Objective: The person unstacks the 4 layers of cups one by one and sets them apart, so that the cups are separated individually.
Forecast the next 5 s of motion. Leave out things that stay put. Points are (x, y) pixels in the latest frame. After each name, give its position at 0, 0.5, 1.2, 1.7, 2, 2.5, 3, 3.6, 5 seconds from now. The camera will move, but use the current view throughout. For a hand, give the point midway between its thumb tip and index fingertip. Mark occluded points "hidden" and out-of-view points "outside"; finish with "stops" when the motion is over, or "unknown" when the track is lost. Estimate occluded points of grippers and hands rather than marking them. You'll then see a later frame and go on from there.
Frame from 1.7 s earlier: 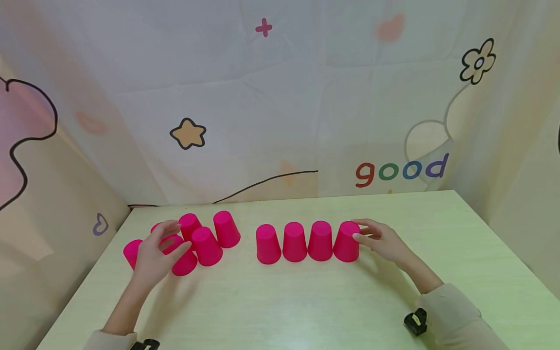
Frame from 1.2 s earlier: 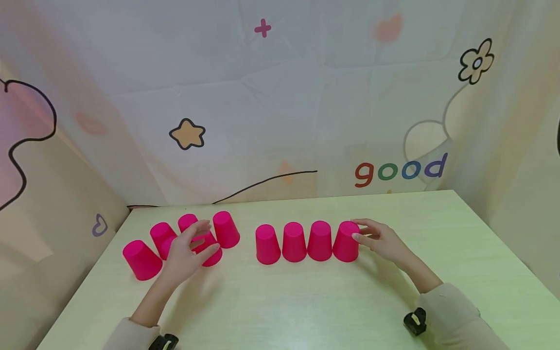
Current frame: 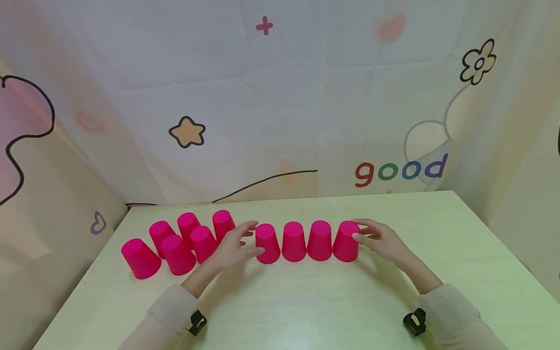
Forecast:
pink plastic cup: (268, 243) (268, 244) (263, 247) (254, 253) (246, 256) (233, 264) (214, 268) (189, 270) (153, 273)
left hand: (266, 232) (273, 234) (268, 236) (261, 243) (253, 245) (240, 252) (222, 255) (197, 255) (163, 257)

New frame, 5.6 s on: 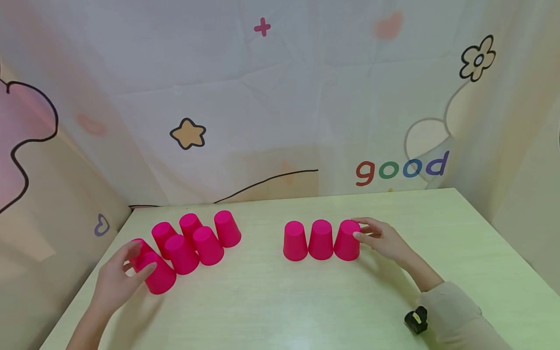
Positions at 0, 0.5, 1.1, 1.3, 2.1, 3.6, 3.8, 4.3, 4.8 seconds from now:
pink plastic cup: (295, 240) (295, 240) (295, 240) (295, 240) (295, 240) (292, 240) (288, 241) (277, 247) (259, 251)
left hand: (162, 247) (187, 240) (229, 230) (238, 229) (278, 229) (298, 229) (294, 231) (283, 235) (267, 240)

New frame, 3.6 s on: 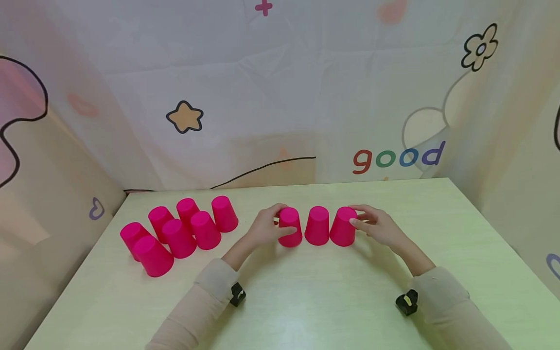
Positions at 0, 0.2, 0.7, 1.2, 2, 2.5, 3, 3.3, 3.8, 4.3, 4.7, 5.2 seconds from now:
pink plastic cup: (290, 227) (286, 229) (275, 234) (258, 238) (225, 247) (203, 255) (187, 260) stops
left hand: (295, 217) (291, 218) (280, 222) (265, 228) (233, 236) (213, 242) (198, 247) (193, 247) (189, 246) (189, 234) (212, 225) (240, 216)

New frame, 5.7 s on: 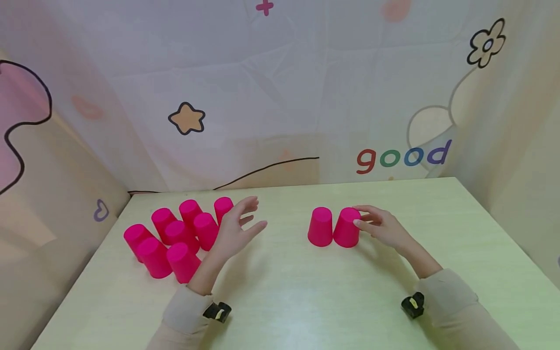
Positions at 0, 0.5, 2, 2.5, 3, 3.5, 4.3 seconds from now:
pink plastic cup: (320, 227) (320, 227) (321, 227) (315, 227) (305, 231) (286, 237) (248, 243)
left hand: (267, 208) (292, 206) (324, 217) (319, 216) (310, 220) (291, 227) (254, 230)

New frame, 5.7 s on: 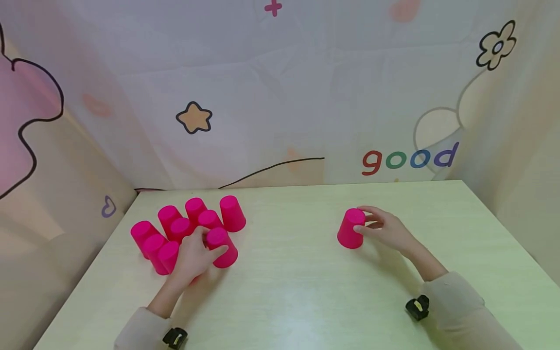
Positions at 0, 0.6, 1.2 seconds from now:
pink plastic cup: (352, 228) (329, 225) (286, 219)
right hand: (354, 215) (329, 211) (287, 207)

